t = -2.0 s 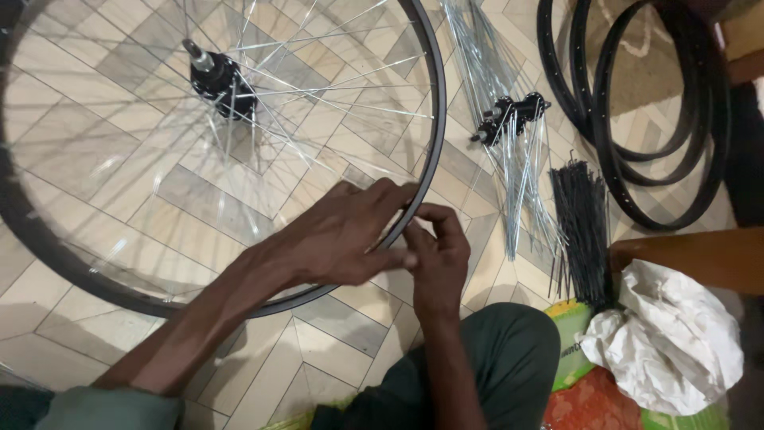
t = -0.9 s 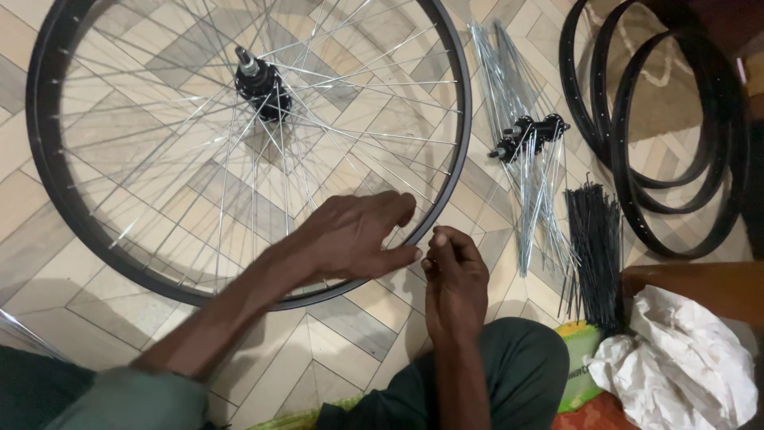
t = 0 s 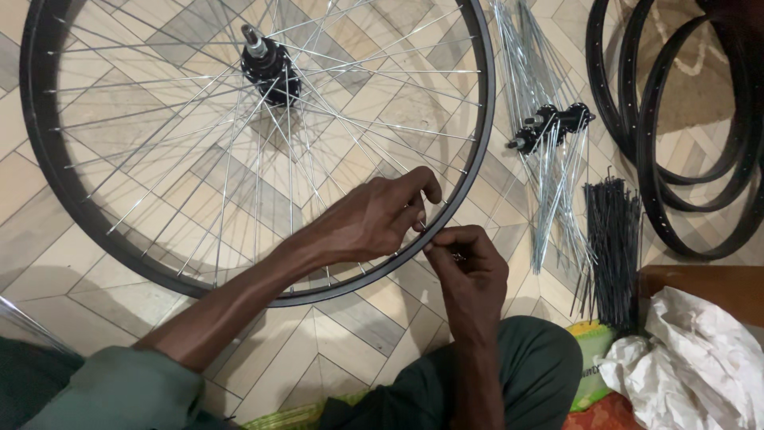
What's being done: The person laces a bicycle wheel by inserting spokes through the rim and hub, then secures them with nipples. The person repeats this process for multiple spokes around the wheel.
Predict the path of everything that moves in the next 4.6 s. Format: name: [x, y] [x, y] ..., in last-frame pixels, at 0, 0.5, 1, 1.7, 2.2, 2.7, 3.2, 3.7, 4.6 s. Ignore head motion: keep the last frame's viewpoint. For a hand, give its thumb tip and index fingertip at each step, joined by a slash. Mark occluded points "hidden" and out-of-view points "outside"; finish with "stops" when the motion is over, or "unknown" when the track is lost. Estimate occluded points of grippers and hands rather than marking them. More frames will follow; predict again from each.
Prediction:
laced bicycle wheel: [259, 81] [258, 85] [254, 77] [264, 79] [263, 76] [258, 75] [244, 65] outside outside
left hand: [416, 216]/[426, 200] [427, 222]/[444, 191] [422, 218]/[436, 184] [420, 218]/[433, 180] [417, 220]/[431, 178] [411, 228]/[450, 175] [433, 219]/[443, 163] [526, 70]/outside outside
right hand: [431, 246]/[437, 241] [433, 239]/[442, 230] [419, 248]/[430, 233] [425, 246]/[427, 238] [422, 246]/[426, 238] [422, 245]/[424, 236] [568, 289]/[577, 276] outside outside

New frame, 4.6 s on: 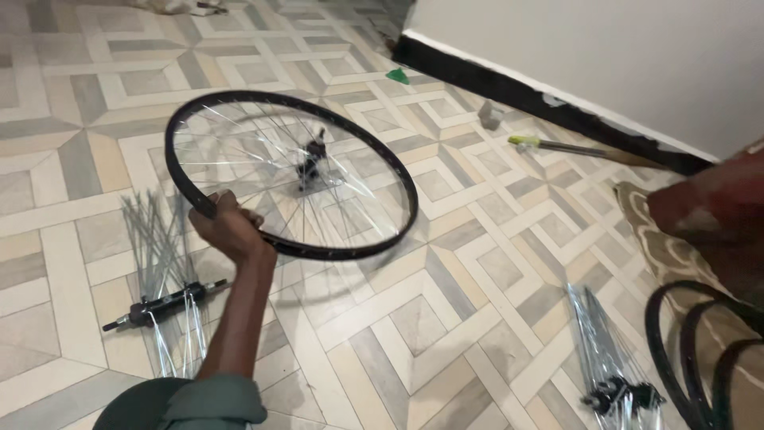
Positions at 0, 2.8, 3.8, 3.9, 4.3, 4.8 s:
laced bicycle wheel: [296, 171] hidden [429, 199] stops
bare black wheel rim: hidden outside [427, 337] [422, 338] stops
left hand: [230, 192]/[217, 197] [373, 247]/[362, 247] [327, 288]/[324, 277] [325, 292]/[321, 282] [315, 294]/[308, 271] [313, 314]/[301, 287]
right hand: [704, 274]/[703, 272] outside [548, 425]/outside [540, 422]/outside [519, 419]/outside [520, 427]/outside

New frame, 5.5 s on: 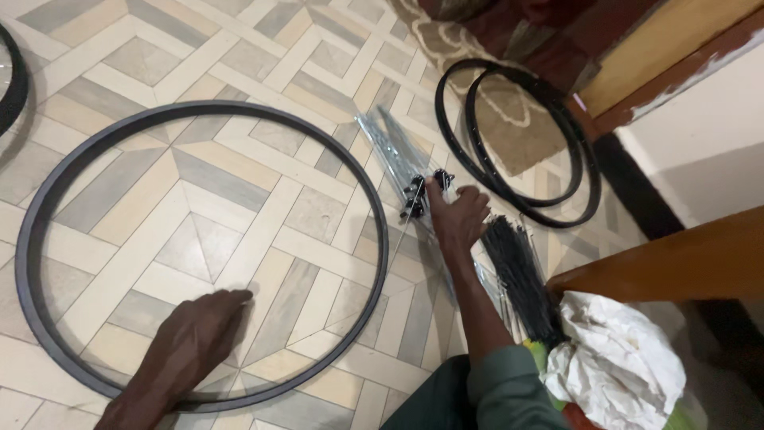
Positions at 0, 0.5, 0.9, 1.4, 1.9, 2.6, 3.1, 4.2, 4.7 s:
black hub with loose silver spokes: [432, 183] [428, 187] [423, 189] [421, 182] [463, 157] [323, 68] [162, 270] [206, 216] [182, 220]
left hand: [242, 314]/[251, 289] [223, 316]/[240, 289] [223, 313]/[237, 288] [233, 308]/[240, 290] [236, 309]/[242, 291] [271, 260]/[357, 258] [109, 173]/[134, 175] [209, 41]/[196, 18] [138, 164]/[144, 169]
right hand: [423, 189]/[460, 196] [422, 217]/[449, 189] [421, 221]/[444, 209] [412, 208]/[438, 203] [444, 189]/[475, 176] [383, 163]/[408, 36] [229, 340]/[238, 295] [200, 288]/[177, 226] [295, 344]/[283, 366]

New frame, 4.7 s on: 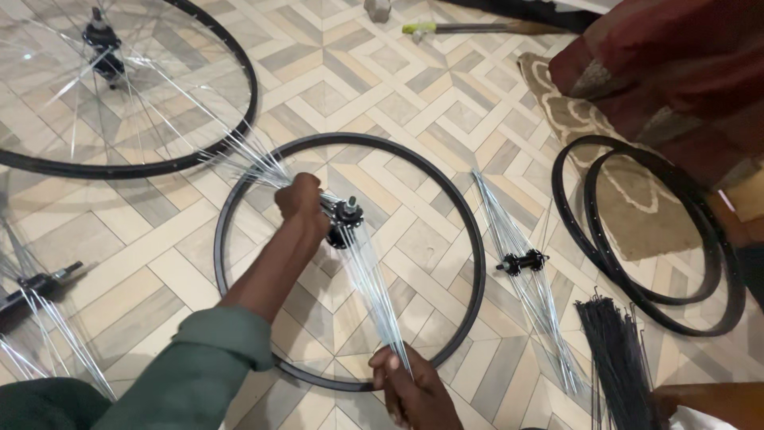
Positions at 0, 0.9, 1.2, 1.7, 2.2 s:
black hub with loose silver spokes: [344, 222] [369, 213] [361, 216] [367, 216] [369, 215]
left hand: [314, 178]/[313, 182] [368, 241]/[363, 245] [377, 254]/[371, 257] [336, 236]/[340, 221] [374, 267]/[375, 280]
right hand: [393, 350]/[377, 367] [399, 321]/[379, 340] [396, 324]/[376, 337] [401, 318]/[380, 335] [394, 320]/[377, 327]

